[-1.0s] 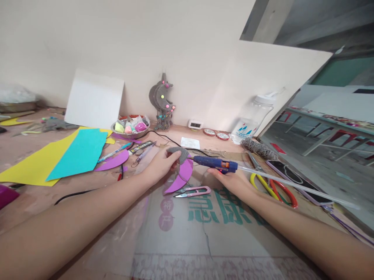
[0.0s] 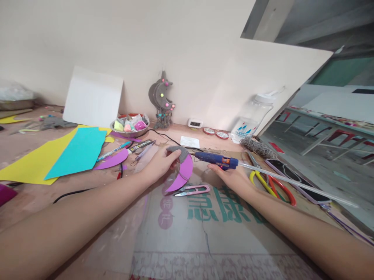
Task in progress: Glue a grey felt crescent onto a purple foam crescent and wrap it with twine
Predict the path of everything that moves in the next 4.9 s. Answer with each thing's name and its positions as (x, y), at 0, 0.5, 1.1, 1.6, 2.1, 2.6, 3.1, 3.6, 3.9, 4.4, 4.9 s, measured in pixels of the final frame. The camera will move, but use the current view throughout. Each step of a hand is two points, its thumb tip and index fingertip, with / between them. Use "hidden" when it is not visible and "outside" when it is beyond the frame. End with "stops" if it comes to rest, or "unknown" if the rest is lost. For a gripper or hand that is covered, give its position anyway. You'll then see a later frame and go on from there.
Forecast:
blue hot glue gun: (218, 160) (218, 160) (222, 162) (218, 162) (217, 161) (218, 160) (218, 158) (216, 136) (203, 134) stops

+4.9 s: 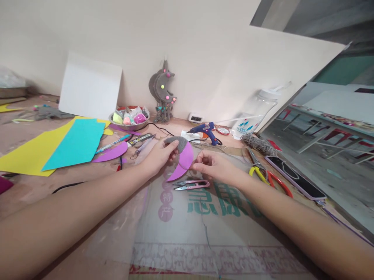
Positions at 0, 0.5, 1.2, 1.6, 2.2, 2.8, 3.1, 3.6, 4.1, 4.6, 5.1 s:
purple foam crescent with grey twine wrapping: (185, 156) (185, 157) (185, 158) (187, 163) (187, 163) (187, 165) (188, 166) (189, 168) stops
left hand: (182, 141)/(177, 149) (182, 141)/(177, 149) (183, 143)/(178, 151) (185, 147)/(179, 154) (185, 148)/(179, 154) (185, 149)/(180, 156) (187, 151)/(181, 157) (189, 153)/(182, 160) stops
right hand: (193, 166)/(198, 165) (197, 169)/(198, 175) (191, 166)/(193, 169) (206, 148)/(208, 152) (208, 151)/(202, 143) (198, 159)/(199, 160) (198, 158)/(199, 160) (199, 156)/(200, 158) (200, 155)/(200, 157) (200, 156)/(200, 157) (207, 152)/(200, 148)

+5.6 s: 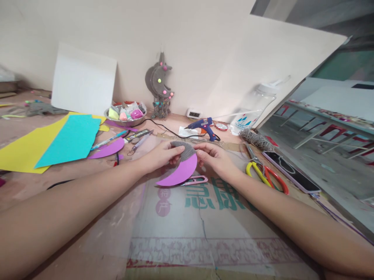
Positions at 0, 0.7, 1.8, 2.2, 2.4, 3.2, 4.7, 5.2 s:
pink thread snips: (193, 180) (193, 180) (193, 180) (193, 180) (193, 180) (185, 182) (199, 161) (198, 161)
right hand: (196, 152)/(193, 150) (197, 150)/(199, 155) (194, 155)/(197, 163) (195, 154)/(198, 162) (195, 153)/(198, 162) (195, 188)/(187, 185) (196, 163)/(195, 156) (196, 163)/(195, 157)

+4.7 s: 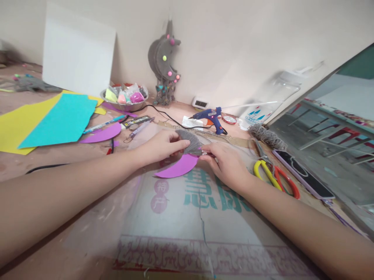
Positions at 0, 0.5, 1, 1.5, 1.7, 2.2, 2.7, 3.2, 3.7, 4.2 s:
purple foam crescent with grey twine wrapping: (187, 159) (187, 159) (189, 157) (188, 159) (188, 159) (188, 159) (188, 159) (188, 159) (192, 157) (196, 154)
pink thread snips: (206, 154) (205, 154) (209, 153) (205, 154) (205, 154) (207, 154) (204, 155) (209, 154) (213, 155) (219, 151)
right hand: (200, 156)/(199, 149) (200, 157)/(200, 150) (202, 156)/(204, 147) (200, 158)/(203, 151) (200, 157)/(202, 151) (201, 157)/(203, 150) (201, 158)/(203, 151) (203, 158)/(205, 148) (199, 154)/(198, 161) (204, 149)/(203, 157)

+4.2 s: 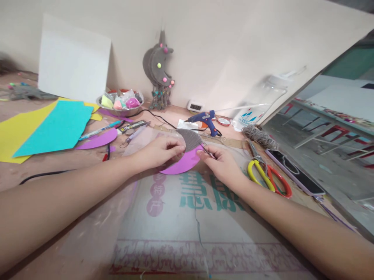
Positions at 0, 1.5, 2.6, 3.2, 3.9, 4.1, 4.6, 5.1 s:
purple foam crescent with grey twine wrapping: (190, 156) (189, 158) (184, 162) (184, 162) (185, 161) (185, 161) (185, 161) (189, 158)
pink thread snips: (209, 153) (207, 155) (201, 156) (199, 157) (202, 156) (202, 156) (206, 153) (209, 153)
right hand: (197, 152)/(198, 160) (195, 153)/(198, 162) (198, 159)/(198, 153) (197, 158)/(197, 154) (199, 159)/(199, 154) (198, 159)/(199, 154) (200, 157)/(201, 150) (196, 153)/(199, 161)

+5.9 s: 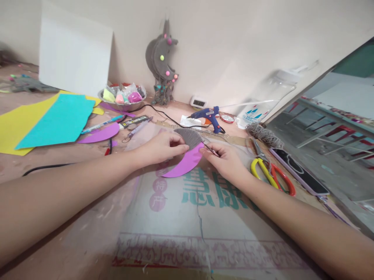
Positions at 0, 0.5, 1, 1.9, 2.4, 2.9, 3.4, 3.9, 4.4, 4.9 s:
left hand: (190, 148)/(182, 156) (189, 143)/(181, 152) (190, 142)/(181, 152) (190, 143)/(180, 154) (191, 141)/(181, 152) (190, 146)/(187, 150) (191, 143)/(187, 148) (190, 148)/(182, 156) (191, 141)/(180, 151) (190, 141)/(179, 152)
right hand: (200, 149)/(204, 158) (200, 149)/(202, 158) (204, 156)/(202, 147) (203, 158)/(203, 150) (200, 150)/(200, 157) (203, 145)/(203, 153) (203, 145)/(202, 152) (201, 147)/(200, 155) (201, 151)/(201, 146) (202, 157)/(201, 147)

